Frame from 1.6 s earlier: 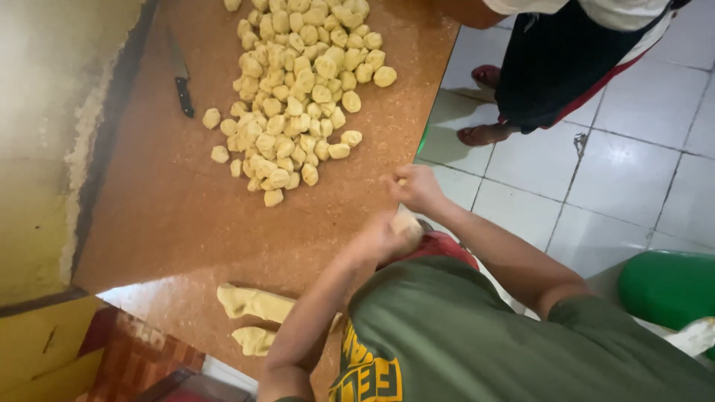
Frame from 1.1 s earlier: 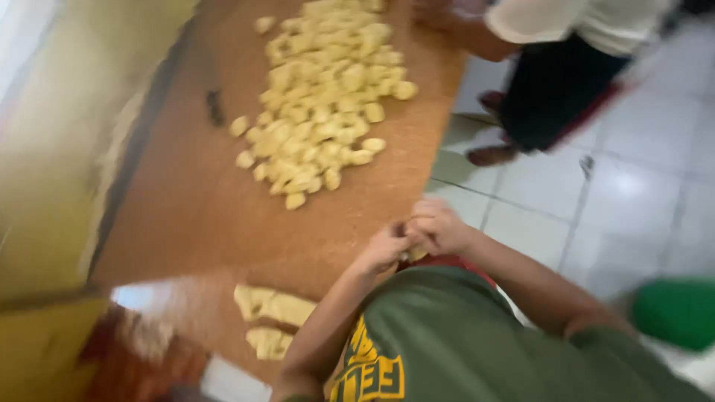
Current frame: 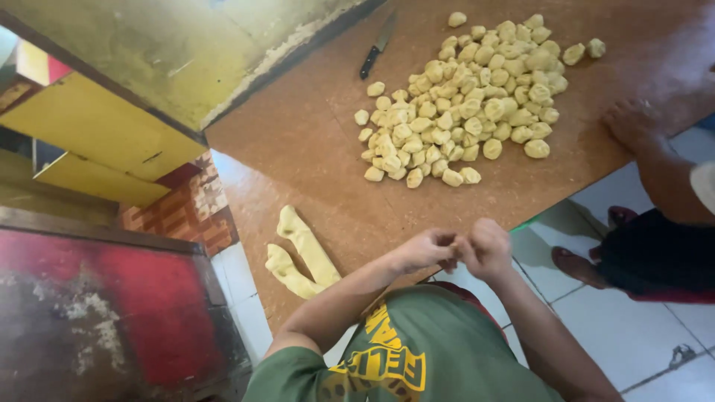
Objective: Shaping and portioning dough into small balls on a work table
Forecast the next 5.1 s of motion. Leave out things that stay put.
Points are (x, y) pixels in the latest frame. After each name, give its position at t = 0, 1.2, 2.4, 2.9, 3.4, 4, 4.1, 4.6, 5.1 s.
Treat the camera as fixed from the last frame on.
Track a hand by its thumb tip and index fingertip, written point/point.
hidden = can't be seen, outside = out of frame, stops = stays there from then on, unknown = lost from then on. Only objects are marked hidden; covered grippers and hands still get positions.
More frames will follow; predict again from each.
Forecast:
small hunk of dough: (456, 248) (356, 287) (306, 284) hidden hidden hidden hidden hidden hidden
shorter dough strip: (287, 272) (287, 272) (287, 272) (295, 280) (323, 239) (384, 214) (382, 216) (386, 242) (362, 243)
dough ball with a pointed tip: hidden hidden (357, 210) (284, 147) stops
left hand: (468, 250)/(469, 247) (356, 291)/(362, 298) (298, 288)/(306, 279) (243, 294)/(245, 287) (334, 275)/(301, 274) (357, 259)/(344, 225) (376, 236)/(378, 212) (361, 257)/(360, 233) (313, 257)/(310, 252)
right hand: (458, 238)/(466, 250) (349, 215)/(353, 218) (315, 207)/(327, 198) (267, 269)/(267, 265) (348, 241)/(357, 225) (394, 239)/(403, 227) (375, 235)/(388, 225) (399, 251)/(400, 235) (389, 229)/(394, 201)

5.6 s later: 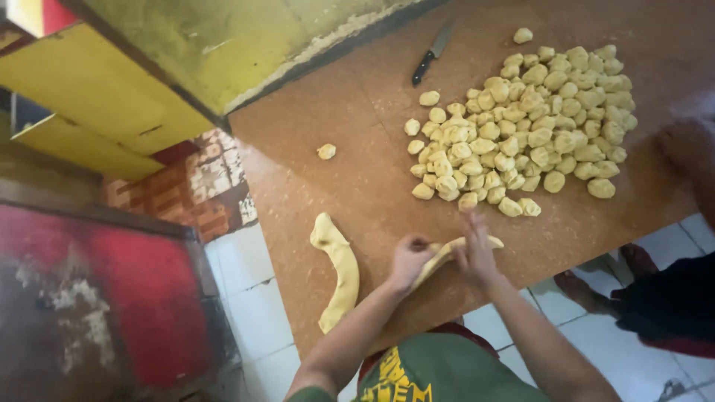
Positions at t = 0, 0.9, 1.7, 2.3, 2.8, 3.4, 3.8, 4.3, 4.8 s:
shorter dough strip: (444, 254) (407, 319) (372, 319) (382, 338) (409, 323) (398, 314) (373, 331) (397, 313) (394, 316)
left hand: (437, 254)/(431, 246) (473, 283)/(477, 288) (424, 287)/(433, 279) (398, 301)/(410, 309) (424, 315)/(426, 298) (423, 281)/(428, 295) (394, 303)/(397, 283) (402, 304)/(406, 308) (409, 290)/(412, 300)
right hand: (448, 248)/(462, 216) (463, 281)/(473, 289) (385, 251)/(400, 261) (366, 295)/(377, 303) (422, 264)/(420, 256) (400, 256)/(410, 269) (374, 300)/(382, 299) (401, 248)/(412, 253) (388, 279)/(403, 292)

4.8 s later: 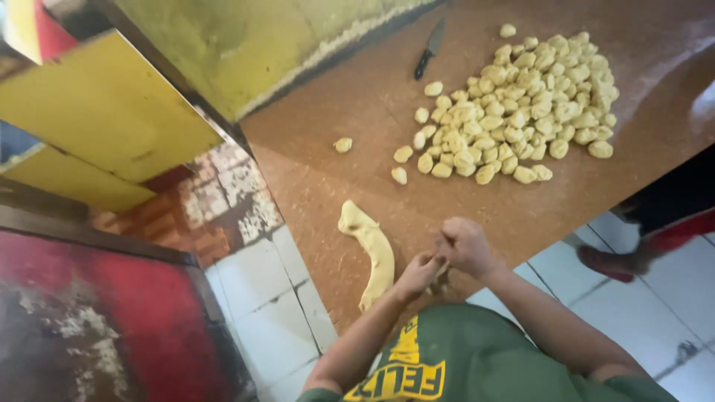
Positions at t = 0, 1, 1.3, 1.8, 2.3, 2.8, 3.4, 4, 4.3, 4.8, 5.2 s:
shorter dough strip: (438, 277) (478, 276) (459, 264) (456, 288) (452, 260) (474, 288) (473, 259) (488, 271) (485, 289) (443, 282) (421, 331)
small dough ball: hidden hidden hidden hidden hidden hidden hidden (454, 188) (431, 183) stops
left hand: (443, 257)/(446, 267) (471, 244)/(479, 259) (466, 253)/(468, 263) (455, 267)/(461, 262) (458, 254)/(456, 261) (478, 264)/(483, 259) (480, 252)/(476, 262) (500, 282)/(491, 266) (477, 265)/(485, 275) (445, 274)/(447, 285) (413, 325)/(417, 333)
right hand: (432, 236)/(447, 247) (471, 231)/(482, 243) (449, 220)/(462, 235) (448, 255)/(457, 262) (452, 219)/(455, 227) (476, 257)/(482, 264) (471, 222)/(477, 234) (506, 246)/(511, 242) (480, 266)/(482, 272) (425, 243)/(442, 257) (384, 231)/(405, 232)

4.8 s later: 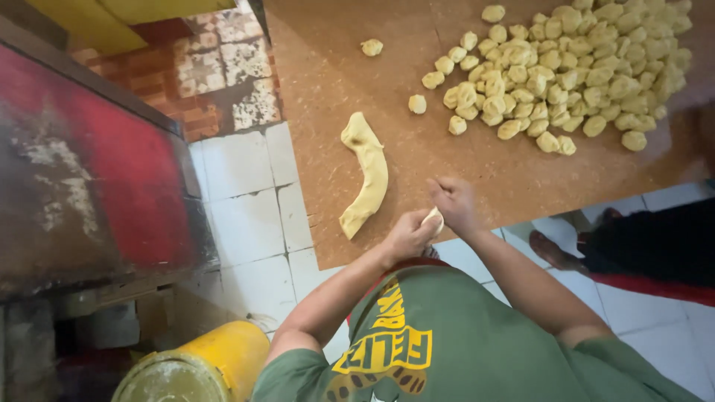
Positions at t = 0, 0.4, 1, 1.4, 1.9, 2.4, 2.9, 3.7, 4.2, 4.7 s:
shorter dough strip: (432, 223) (402, 259) hidden hidden hidden hidden hidden hidden hidden hidden
longer dough strip: (374, 175) (374, 175) (371, 174) (370, 178) (428, 182) (447, 190) (441, 181) (436, 181) stops
left hand: (437, 217)/(435, 228) (397, 252)/(397, 260) (367, 226)/(348, 203) (356, 219)/(348, 208) (369, 198)/(369, 185) (377, 202)/(366, 189) (348, 172)/(337, 172) (337, 147)/(330, 143) (547, 189)/(542, 170) (551, 213)/(535, 214)
right hand: (430, 182)/(441, 200) (392, 157)/(413, 165) (357, 142)/(328, 143) (371, 146)/(368, 136) (491, 180)/(504, 168) (486, 139)/(514, 114) (490, 169)/(524, 140) (501, 150)/(533, 121) (568, 191)/(570, 180) (570, 219)/(559, 215)

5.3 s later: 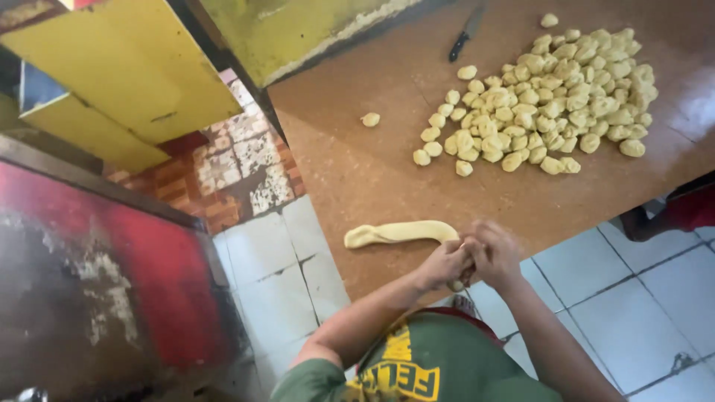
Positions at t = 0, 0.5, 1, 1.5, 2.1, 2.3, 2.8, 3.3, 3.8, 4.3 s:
longer dough strip: (416, 230) (427, 235) (433, 232) (445, 234) (422, 230) (424, 229) (411, 231) (417, 243) (427, 232) (410, 240)
left hand: (474, 245)/(478, 264) (476, 299)/(488, 292) (489, 247)/(492, 256) (522, 262)/(520, 256) (476, 247)/(474, 252) (475, 257)/(469, 264) (440, 252)/(444, 256) (480, 277)/(479, 272) (458, 232)/(461, 239) (462, 260)/(471, 240)
right hand: (467, 239)/(471, 248) (479, 229)/(482, 236) (496, 230)/(500, 237) (503, 195)/(507, 192) (487, 217)/(481, 222) (469, 211)/(470, 217) (454, 239)/(460, 246) (489, 201)/(499, 204) (496, 215)/(495, 224) (504, 223)/(490, 223)

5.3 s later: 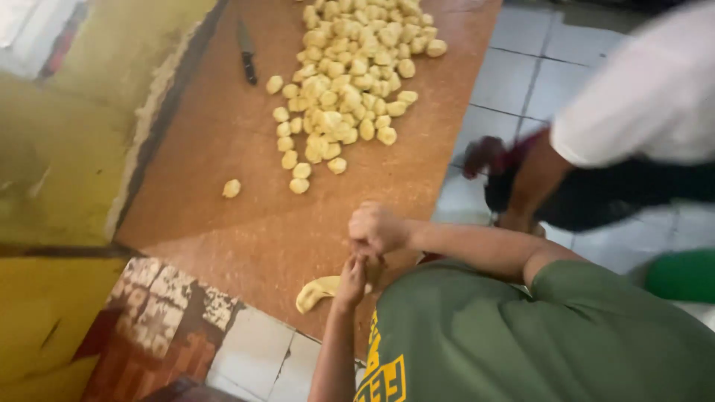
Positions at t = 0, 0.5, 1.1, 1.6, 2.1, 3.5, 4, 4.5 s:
longer dough strip: (328, 287) (362, 267) (361, 277) (383, 251) (369, 273) (376, 283) (396, 267) (416, 264)
left hand: (362, 254)/(363, 257) (408, 231)/(415, 237) (381, 204)/(394, 218) (405, 216)/(406, 211) (332, 268)/(339, 269) (393, 234)/(400, 233) (398, 239)/(402, 241) (407, 236)/(416, 239)
right hand: (352, 253)/(357, 249) (347, 194)/(350, 192) (375, 206)/(382, 214) (350, 191)/(362, 189) (305, 196)/(305, 190) (371, 251)/(390, 247) (363, 217)/(376, 218) (397, 232)/(416, 229)

